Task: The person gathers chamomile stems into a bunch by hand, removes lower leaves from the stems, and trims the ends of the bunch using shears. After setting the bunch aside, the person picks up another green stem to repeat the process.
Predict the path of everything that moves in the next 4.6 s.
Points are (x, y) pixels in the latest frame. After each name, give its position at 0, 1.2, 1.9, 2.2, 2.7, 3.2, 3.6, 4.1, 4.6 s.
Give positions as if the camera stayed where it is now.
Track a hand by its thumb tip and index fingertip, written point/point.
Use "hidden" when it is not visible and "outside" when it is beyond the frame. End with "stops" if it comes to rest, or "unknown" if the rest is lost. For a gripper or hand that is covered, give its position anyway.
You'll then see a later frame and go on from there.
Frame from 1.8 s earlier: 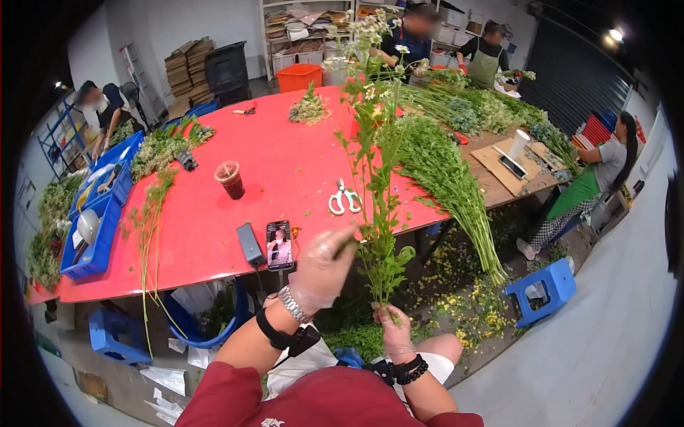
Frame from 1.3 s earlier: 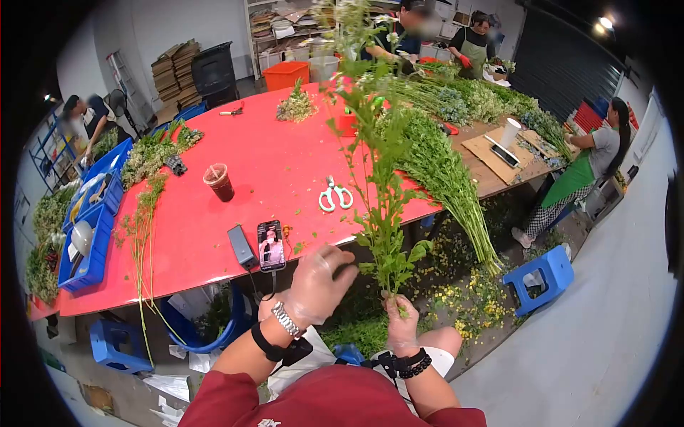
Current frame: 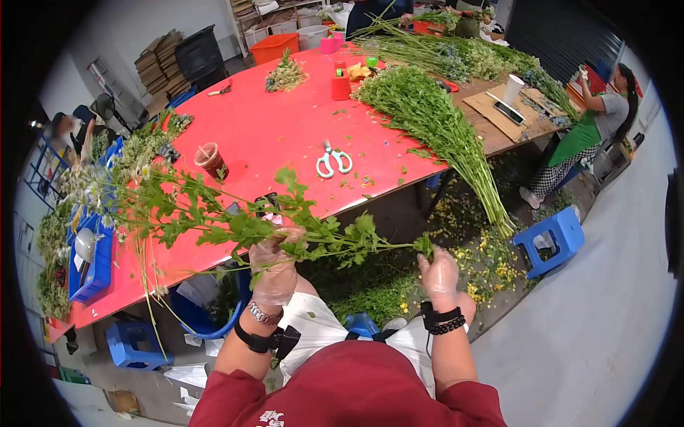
flowering chamomile stem: (230, 222) (232, 275) (225, 265) (228, 254) (214, 272) (216, 262) (220, 259) (203, 251) (188, 244)
left hand: (295, 234)/(298, 232) (327, 283)/(315, 254) (281, 266)/(286, 261) (292, 255)/(295, 250) (312, 284)/(317, 279) (240, 263)/(242, 258) (257, 257)/(260, 255) (246, 255)/(244, 248) (257, 250)/(260, 250)
right hand: (427, 255)/(434, 251) (391, 273)/(402, 236) (421, 245)/(427, 247) (380, 272)/(386, 245) (369, 279)/(373, 289) (427, 265)/(438, 256) (373, 275)/(372, 264) (413, 271)/(415, 260) (392, 268)/(400, 246)

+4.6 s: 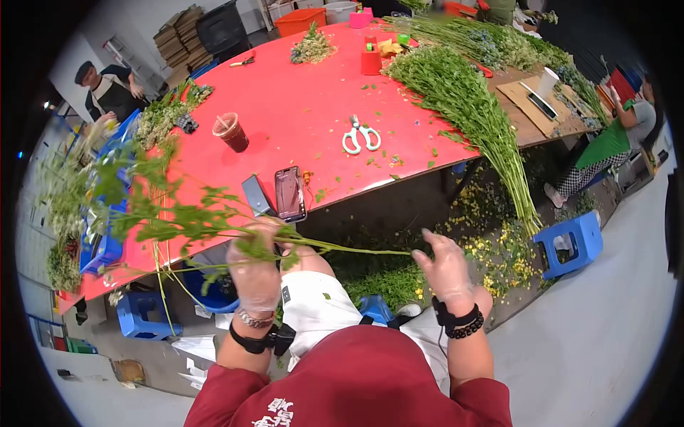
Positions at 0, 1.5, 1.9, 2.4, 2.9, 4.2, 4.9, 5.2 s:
flowering chamomile stem: (198, 222) (350, 109) (324, 112) (327, 109) (319, 118) (356, 108) (354, 117) (348, 116)
left hand: (274, 230)/(277, 230) (365, 248)/(361, 224) (357, 232)/(359, 220) (364, 245)/(353, 218) (384, 261)/(385, 257) (383, 244)/(379, 235) (370, 258)/(365, 238) (341, 224)/(330, 203)
right hand: (417, 256)/(427, 234) (398, 259)/(400, 245) (391, 263)/(391, 249) (397, 263)/(396, 248) (397, 265)/(396, 250) (402, 264)/(401, 259) (409, 258)/(400, 254) (404, 261)/(394, 260)

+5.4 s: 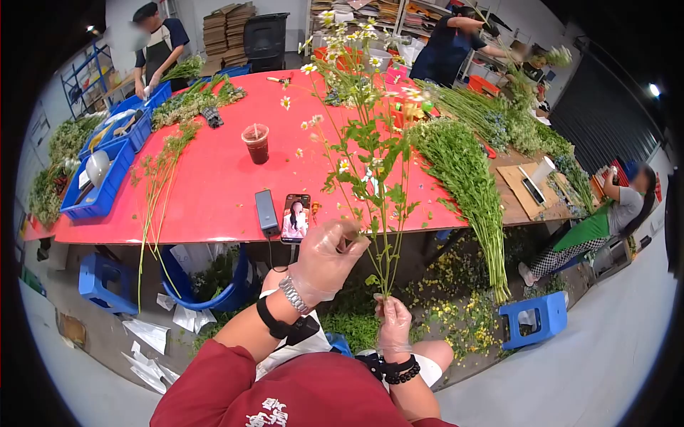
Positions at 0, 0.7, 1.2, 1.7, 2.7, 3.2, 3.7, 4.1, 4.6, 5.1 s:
flowering chamomile stem: (371, 165) (365, 165) (360, 167) (354, 169) (335, 178) (335, 183) (335, 175) (359, 160) (348, 163) (387, 162)
left hand: (362, 243)/(359, 230) (350, 233)/(341, 205) (345, 244)/(351, 228) (347, 255)/(351, 251) (350, 265)/(361, 263) (304, 237)/(313, 233) (342, 270)/(342, 248) (334, 230)/(325, 192) (344, 233)/(337, 225) (352, 242)/(350, 235)
right hand: (388, 299)/(377, 298) (386, 301)/(376, 300) (381, 302)/(371, 303) (380, 303)/(368, 303) (380, 303)/(372, 301) (382, 303)/(376, 299) (386, 304)/(388, 295) (383, 305)/(374, 304) (380, 305)/(373, 306) (396, 303)/(387, 308)

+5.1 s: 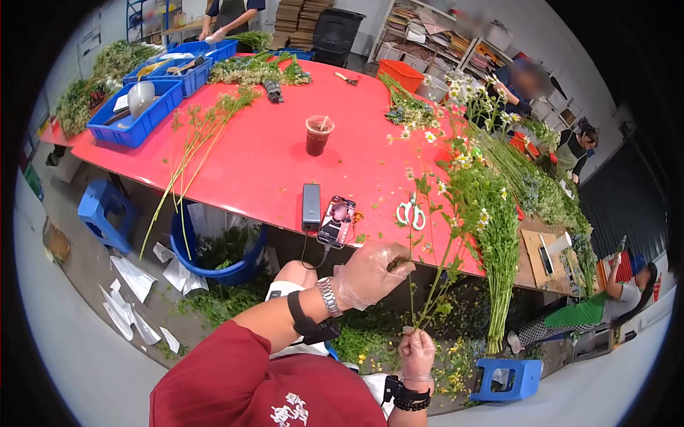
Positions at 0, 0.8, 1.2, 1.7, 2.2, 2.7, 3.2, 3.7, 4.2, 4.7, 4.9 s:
flowering chamomile stem: (454, 203) (451, 203) (406, 197) (359, 210) (360, 207) (351, 214) (391, 266) (384, 271) (375, 258) (375, 310) (364, 323)
left hand: (410, 267)/(408, 259) (394, 251)/(389, 248) (392, 227)/(385, 218) (365, 226)/(365, 221) (379, 276)/(383, 257) (370, 286)/(386, 256) (389, 297)/(395, 285) (377, 312)/(386, 293) (379, 308)/(384, 292) (374, 312)/(383, 306) (375, 325)/(371, 310)
right hand: (415, 331)/(404, 332) (413, 333)/(404, 332) (408, 334)/(405, 332) (408, 337)/(408, 332) (406, 334)/(406, 328) (391, 330)/(397, 320) (422, 301)/(412, 290) (406, 308)/(413, 302) (430, 320)/(435, 318) (411, 328)/(414, 316) (405, 335)/(408, 319)

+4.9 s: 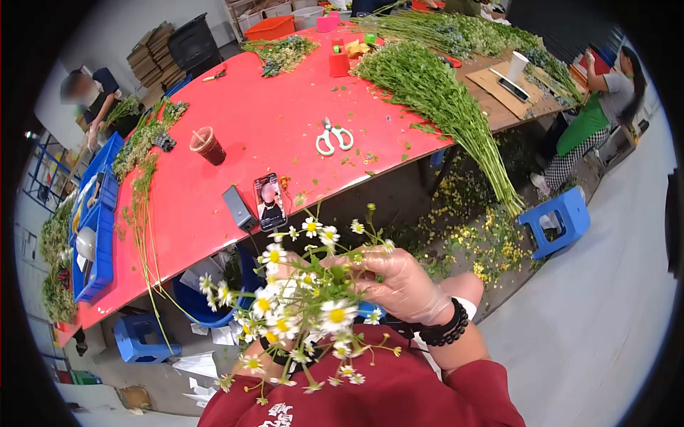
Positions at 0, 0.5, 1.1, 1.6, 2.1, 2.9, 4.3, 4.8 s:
flowering chamomile stem: (310, 294) (325, 280) (344, 297) (294, 242) (305, 230) (234, 199) hidden hidden
large bundle of leafy green stems: (440, 96) (440, 96) (440, 96) (440, 96) (440, 96) (440, 96) (440, 96) (421, 95)
left hand: (338, 282)/(326, 269) (350, 291)/(349, 271) (328, 282)/(343, 274) (330, 277)/(331, 261) (338, 275)/(335, 251) (292, 245)/(286, 234) (189, 299)/(175, 295) (243, 316)/(237, 311)
right hand: (344, 289)/(335, 269) (354, 285)/(348, 284) (356, 279)/(355, 284) (413, 275)/(424, 260) (401, 287)/(408, 273) (374, 297)/(375, 285) (482, 183)/(514, 155) (463, 181)/(463, 172)

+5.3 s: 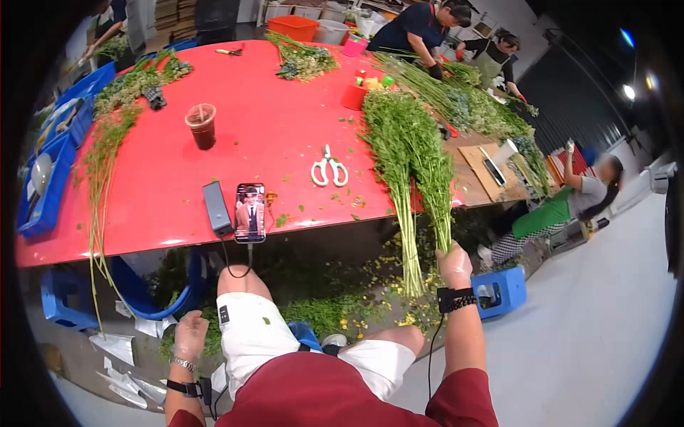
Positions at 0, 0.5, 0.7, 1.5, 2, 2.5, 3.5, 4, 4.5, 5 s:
flowering chamomile stem: hidden hidden hidden (425, 182) (455, 173) (393, 174) (345, 225) (374, 136) (425, 213) (453, 248)
left hand: (204, 324)/(199, 314) (206, 327)/(202, 318) (212, 326)/(208, 317) (218, 327)/(212, 316) (221, 320)/(218, 311) (225, 323)/(221, 313) (330, 205)/(346, 214) (358, 222)/(364, 218) (351, 291)/(357, 281) (355, 311)/(370, 302)
right hand: (439, 252)/(449, 247) (441, 255)/(450, 250) (411, 255)/(426, 247) (421, 235)/(416, 236) (505, 260)/(488, 252) (421, 230)/(412, 224) (388, 346)/(385, 334) (404, 306)/(409, 290) (423, 260)/(423, 249) (438, 278)/(440, 272)

